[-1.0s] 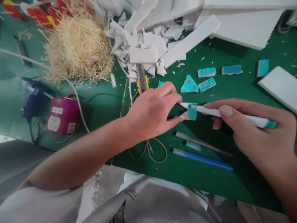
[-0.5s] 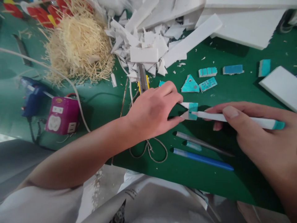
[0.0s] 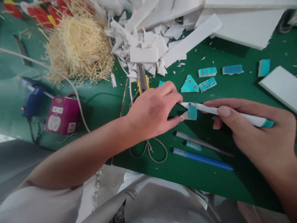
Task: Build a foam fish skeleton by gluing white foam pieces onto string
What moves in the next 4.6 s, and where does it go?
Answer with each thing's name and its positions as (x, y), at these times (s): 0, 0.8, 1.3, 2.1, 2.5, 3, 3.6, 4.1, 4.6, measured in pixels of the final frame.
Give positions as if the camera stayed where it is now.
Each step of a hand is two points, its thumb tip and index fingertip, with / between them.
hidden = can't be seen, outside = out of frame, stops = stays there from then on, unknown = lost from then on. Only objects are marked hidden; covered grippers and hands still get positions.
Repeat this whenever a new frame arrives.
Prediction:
white marker with teal end: (233, 115) (234, 116) (232, 115) (230, 115) (230, 116) (235, 115) (245, 113) (248, 112) (249, 112)
teal V-notched foam fish tail: (191, 111) (191, 112) (191, 112) (191, 112) (191, 111) (191, 111) (190, 112) (191, 113) (183, 111)
left hand: (179, 114)/(178, 103) (178, 114)/(178, 104) (179, 114)/(179, 103) (183, 114)/(178, 103) (182, 114)/(178, 104) (186, 121)/(173, 107) (176, 109)/(190, 96) (175, 110)/(198, 96) (174, 115)/(194, 91)
right hand: (213, 108)/(206, 108) (211, 106)/(204, 109) (210, 107)/(205, 108) (208, 109)/(202, 108) (209, 108)/(202, 109) (212, 105)/(204, 107) (225, 101)/(214, 104) (233, 97)/(220, 102) (232, 98)/(218, 102)

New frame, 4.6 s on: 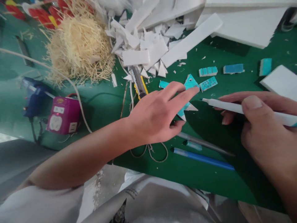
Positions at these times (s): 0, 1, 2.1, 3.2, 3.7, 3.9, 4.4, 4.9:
white marker with teal end: (252, 111) (237, 115) (239, 114) (243, 116) (244, 115) (246, 116) (249, 116) (246, 115)
left hand: (175, 115)/(195, 91) (176, 117)/(178, 106) stops
right hand: (234, 97)/(220, 101) (214, 105)/(206, 107) (219, 102)/(209, 105) (222, 103)/(212, 111) (225, 101)/(213, 110) (223, 103)/(214, 112) (228, 102)/(216, 114) (225, 99)/(213, 111)

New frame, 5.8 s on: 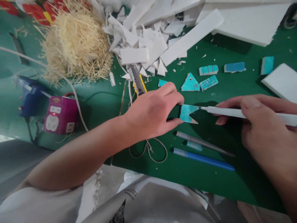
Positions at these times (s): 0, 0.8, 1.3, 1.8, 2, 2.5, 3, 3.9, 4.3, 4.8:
white marker with teal end: (250, 115) (250, 115) (251, 114) (252, 114) (251, 115) (251, 118) (251, 122) (249, 118) (251, 123) (249, 121)
left hand: (176, 117)/(178, 107) (177, 118)/(179, 107) (176, 117)/(178, 107) (177, 117)/(179, 107) (176, 117)/(178, 107) (177, 117)/(178, 107) (177, 115)/(184, 99) (177, 114)/(180, 103) stops
right hand: (233, 95)/(219, 109) (234, 97)/(219, 111) (236, 95)/(220, 109) (236, 94)/(221, 111) (228, 96)/(218, 111) (228, 97)/(216, 113) (229, 104)/(218, 118) (225, 104)/(214, 116) (225, 106)/(214, 120) (225, 106)/(216, 118)

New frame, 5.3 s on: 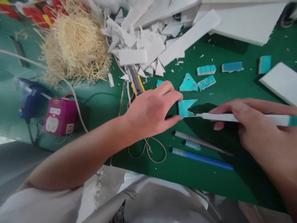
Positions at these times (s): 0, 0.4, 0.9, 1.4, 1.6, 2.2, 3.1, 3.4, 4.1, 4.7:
teal V-notched foam fish tail: (185, 108) (185, 109) (185, 108) (185, 108) (185, 108) (186, 108) (185, 114) stops
left hand: (175, 115)/(177, 104) (176, 114)/(177, 103) (175, 114)/(177, 104) (175, 114)/(178, 103) (175, 114)/(177, 104) (175, 114)/(178, 103) (180, 122)/(173, 107) (172, 117)/(186, 95) (179, 118)/(181, 102) (176, 117)/(180, 102)
right hand: (225, 104)/(213, 114) (226, 106)/(215, 118) (224, 107)/(214, 118) (226, 107)/(215, 118) (229, 108)/(217, 119) (229, 106)/(218, 117) (232, 103)/(218, 114) (238, 96)/(220, 114) (236, 97)/(221, 114) (227, 99)/(217, 113)

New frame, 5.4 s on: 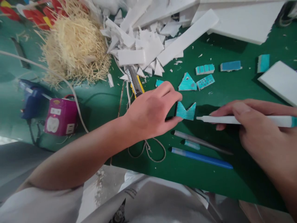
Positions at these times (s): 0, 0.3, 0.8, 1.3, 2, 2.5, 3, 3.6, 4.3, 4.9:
white marker with teal end: (247, 120) (246, 120) (242, 113) (244, 114) (241, 115) (245, 118) (245, 118) (246, 119) (244, 113) (245, 118)
right hand: (223, 101)/(214, 115) (222, 102)/(210, 113) (222, 98)/(210, 107) (222, 98)/(211, 107) (222, 101)/(208, 108) (225, 102)/(211, 114) (222, 100)/(210, 114) (221, 101)/(212, 115) (228, 97)/(214, 106) (221, 100)/(210, 113)

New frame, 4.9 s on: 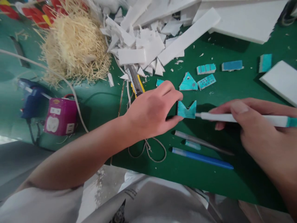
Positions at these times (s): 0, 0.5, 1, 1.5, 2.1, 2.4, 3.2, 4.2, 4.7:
white marker with teal end: (246, 119) (243, 114) (244, 116) (245, 124) (242, 122) (241, 122) (239, 121) (246, 121) (237, 119)
right hand: (223, 100)/(211, 113) (221, 100)/(211, 108) (224, 102)/(214, 110) (218, 103)/(210, 117) (223, 106)/(210, 116) (226, 107)/(209, 117) (214, 107)/(207, 116) (221, 105)/(212, 118) (215, 110)/(207, 112)

